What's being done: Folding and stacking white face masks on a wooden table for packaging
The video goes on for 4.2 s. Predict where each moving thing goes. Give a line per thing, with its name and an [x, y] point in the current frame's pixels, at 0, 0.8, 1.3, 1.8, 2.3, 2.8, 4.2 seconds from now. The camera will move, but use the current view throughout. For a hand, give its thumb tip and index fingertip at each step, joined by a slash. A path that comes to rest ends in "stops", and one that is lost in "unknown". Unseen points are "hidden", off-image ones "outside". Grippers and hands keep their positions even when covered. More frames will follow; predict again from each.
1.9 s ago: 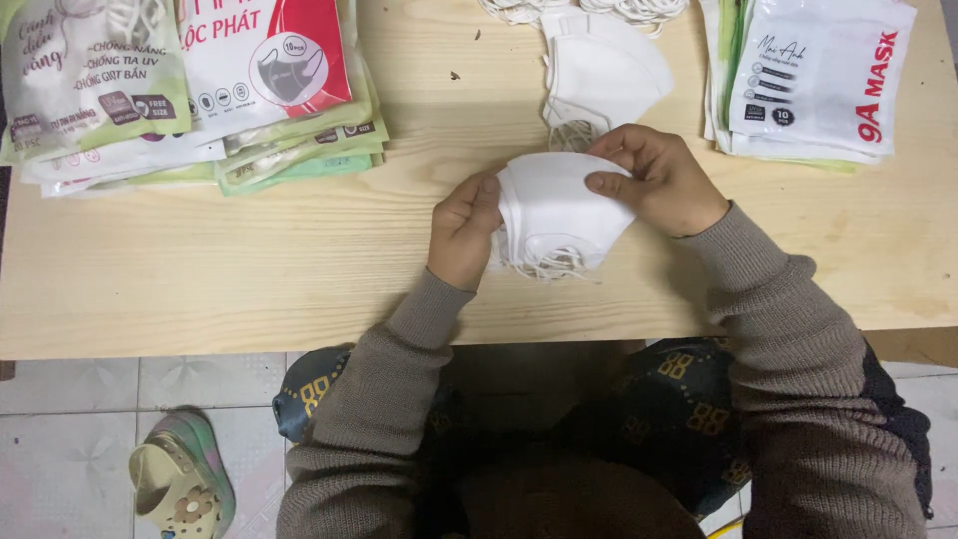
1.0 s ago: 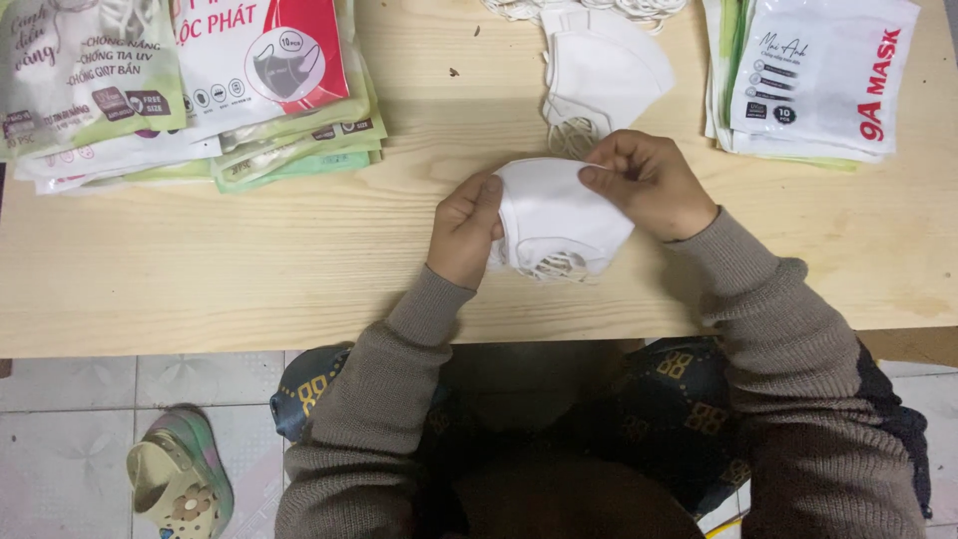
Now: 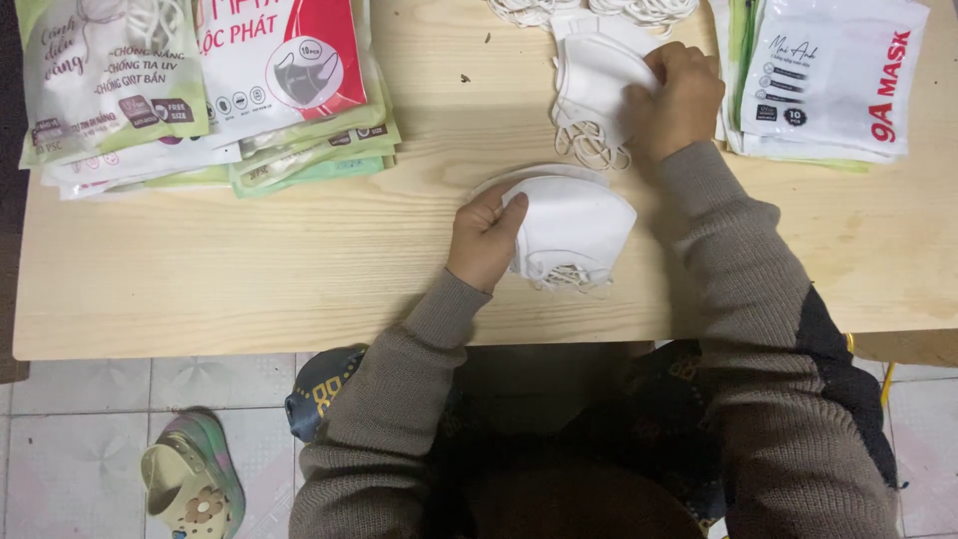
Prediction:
stack of white face masks: [569, 226] [558, 248] [567, 227] [573, 228] [565, 228] stops
white face mask: [605, 87] [602, 190] [576, 209] [584, 214] hidden hidden hidden
white face mask: hidden [614, 82] [614, 82] [614, 82] [614, 82] [611, 80] [572, 217]
left hand: [522, 196]/[532, 180] [509, 188]/[520, 176] [513, 187]/[520, 174] [512, 185]/[525, 182] [520, 201]/[525, 192] [521, 201]/[528, 191] [500, 179]/[512, 171]
right hand: [640, 91]/[651, 72] [635, 161]/[633, 139] [603, 184]/[604, 170] [606, 185]/[601, 178] [615, 100]/[650, 53] [629, 85]/[653, 61] [599, 185]/[595, 193]

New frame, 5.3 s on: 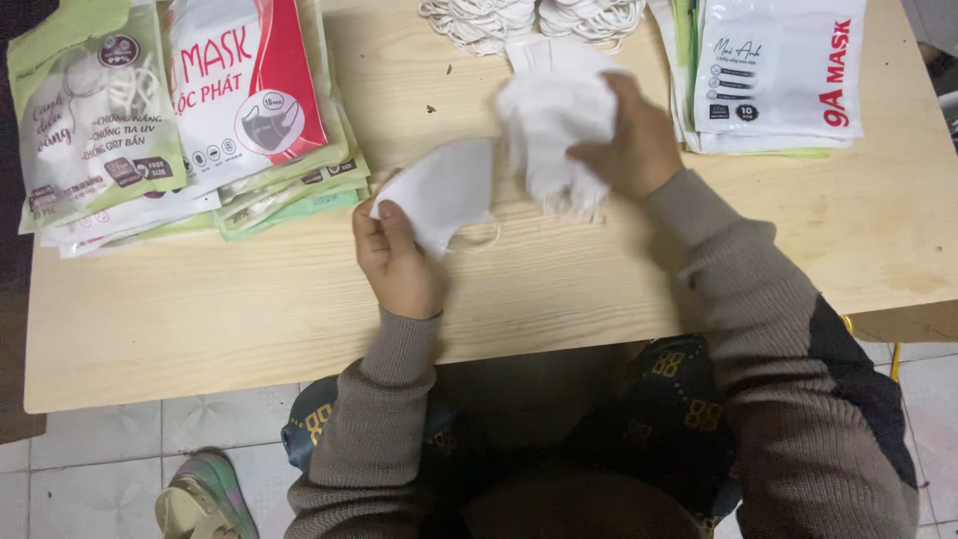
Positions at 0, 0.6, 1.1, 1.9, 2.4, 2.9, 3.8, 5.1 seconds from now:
stack of white face masks: [557, 135] [513, 239] [517, 239] stops
white face mask: hidden [564, 117] [575, 128] [553, 225] [533, 235] [527, 232] hidden hidden
white face mask: hidden hidden hidden [583, 122] [583, 122] [583, 122] [572, 131] [523, 227]
left hand: [384, 206]/[390, 190] [473, 212]/[486, 205] [477, 213]/[488, 201] [464, 203]/[482, 195] [471, 199]/[493, 192] [482, 210]/[497, 196] stops
right hand: [568, 154]/[601, 80] [584, 135]/[594, 76] [599, 106]/[597, 98] [543, 196]/[542, 184] [532, 201]/[533, 195] [583, 145]/[599, 87] [592, 112]/[596, 116] [585, 147]/[605, 102]

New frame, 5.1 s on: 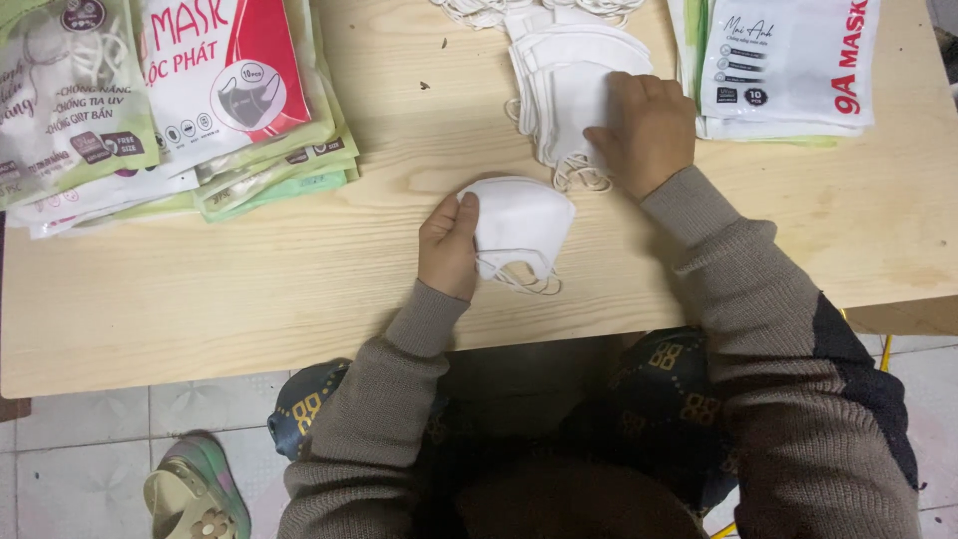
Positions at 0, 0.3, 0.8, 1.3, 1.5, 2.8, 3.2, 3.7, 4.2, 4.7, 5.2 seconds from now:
white face mask: [578, 112] [578, 112] [569, 131] [524, 216] [525, 222] hidden hidden hidden hidden hidden hidden
white face mask: hidden hidden hidden [592, 108] [592, 108] [583, 166] [537, 211] [532, 211] [533, 213] hidden hidden
right hand: [589, 133]/[611, 84] [586, 136]/[617, 68] [592, 106]/[601, 106] [527, 195]/[531, 188] [524, 196]/[529, 188] [605, 136]/[609, 119] [541, 185]/[544, 170] [538, 184]/[544, 169] [541, 183]/[542, 178] [556, 142]/[559, 124] [608, 103]/[610, 86]

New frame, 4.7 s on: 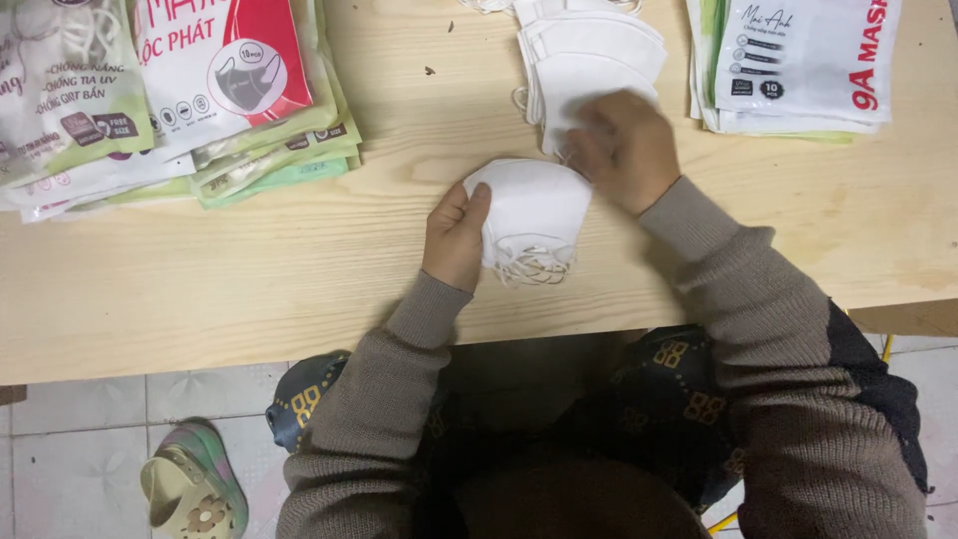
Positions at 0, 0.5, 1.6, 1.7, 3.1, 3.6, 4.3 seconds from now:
white face mask: [584, 87] [585, 107] [537, 200] [537, 201] hidden hidden hidden
right hand: [565, 132]/[568, 114] [619, 93]/[622, 75] [595, 114]/[588, 106] [602, 112]/[599, 86] [531, 190]/[537, 159] [545, 190]/[545, 173] [554, 166]/[547, 158]

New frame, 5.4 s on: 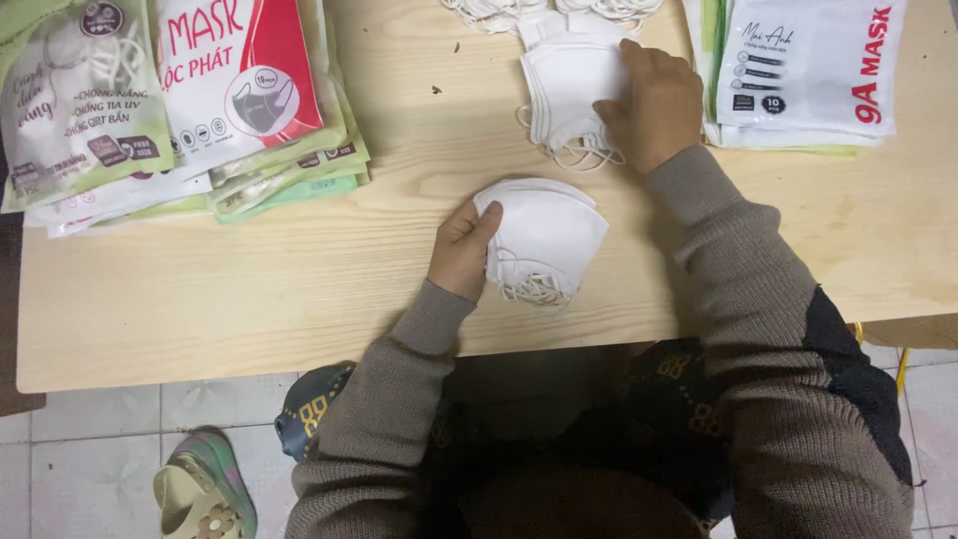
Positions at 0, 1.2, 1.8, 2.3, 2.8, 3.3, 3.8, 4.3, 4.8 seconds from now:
stack of white face masks: [542, 237] [530, 222] [534, 226] [529, 227] [530, 214] [533, 217] [530, 217] [528, 222] [529, 248]
white face mask: [578, 90] [530, 212] hidden hidden hidden hidden hidden hidden hidden
white face mask: hidden [580, 87] [580, 87] [578, 119] [533, 202] hidden hidden hidden hidden
white face mask: hidden hidden hidden hidden [578, 83] [578, 83] [579, 100] [533, 209] hidden
left hand: [497, 207]/[505, 189] [485, 193]/[486, 177] [493, 206]/[490, 176] [486, 202]/[484, 182] [485, 191]/[481, 175] [492, 202]/[486, 176] [488, 201]/[481, 175] [488, 199]/[478, 186] [477, 193]/[478, 174]
right hand: [600, 108]/[623, 46] [548, 184]/[552, 181] [590, 114]/[622, 42] [616, 92]/[633, 85] [557, 179]/[557, 167] [600, 99]/[626, 40] [631, 85]/[645, 93] [574, 187]/[559, 162] [571, 225]/[555, 200]

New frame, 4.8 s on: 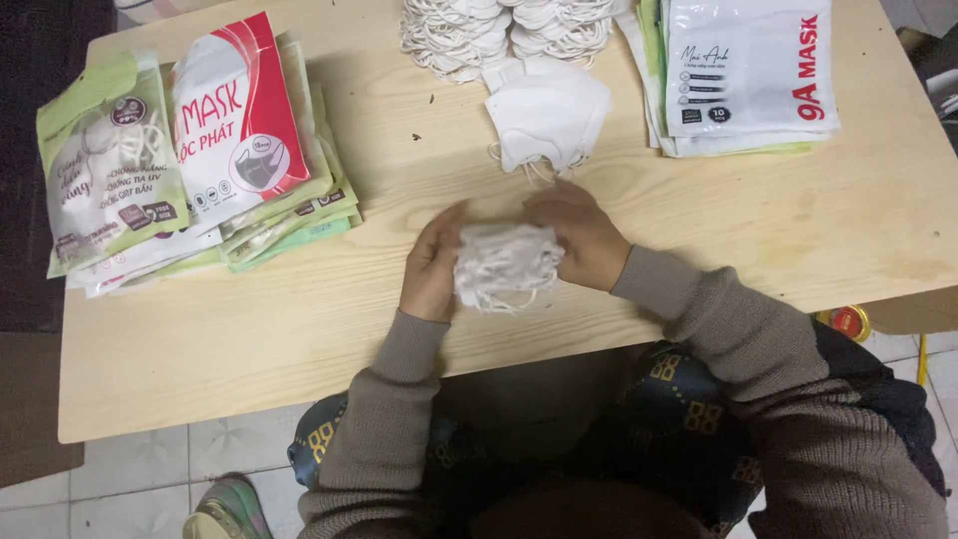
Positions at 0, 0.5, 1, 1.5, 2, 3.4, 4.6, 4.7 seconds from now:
stack of white face masks: [506, 265] [500, 236] [500, 239] [499, 240] [509, 247] [474, 269] [470, 280] [469, 280]
left hand: [454, 220]/[455, 204] [427, 207]/[457, 193] [426, 214]/[452, 194] [424, 212]/[454, 206] [443, 209]/[496, 202] [415, 216]/[452, 223] [416, 225]/[453, 224] [418, 225]/[454, 222]
right hand: [539, 240]/[522, 219] [509, 261]/[503, 226] [506, 258]/[501, 226] [501, 249]/[496, 221] [523, 249]/[509, 227] [480, 307]/[476, 258] [502, 280]/[488, 247] [501, 267]/[486, 224]

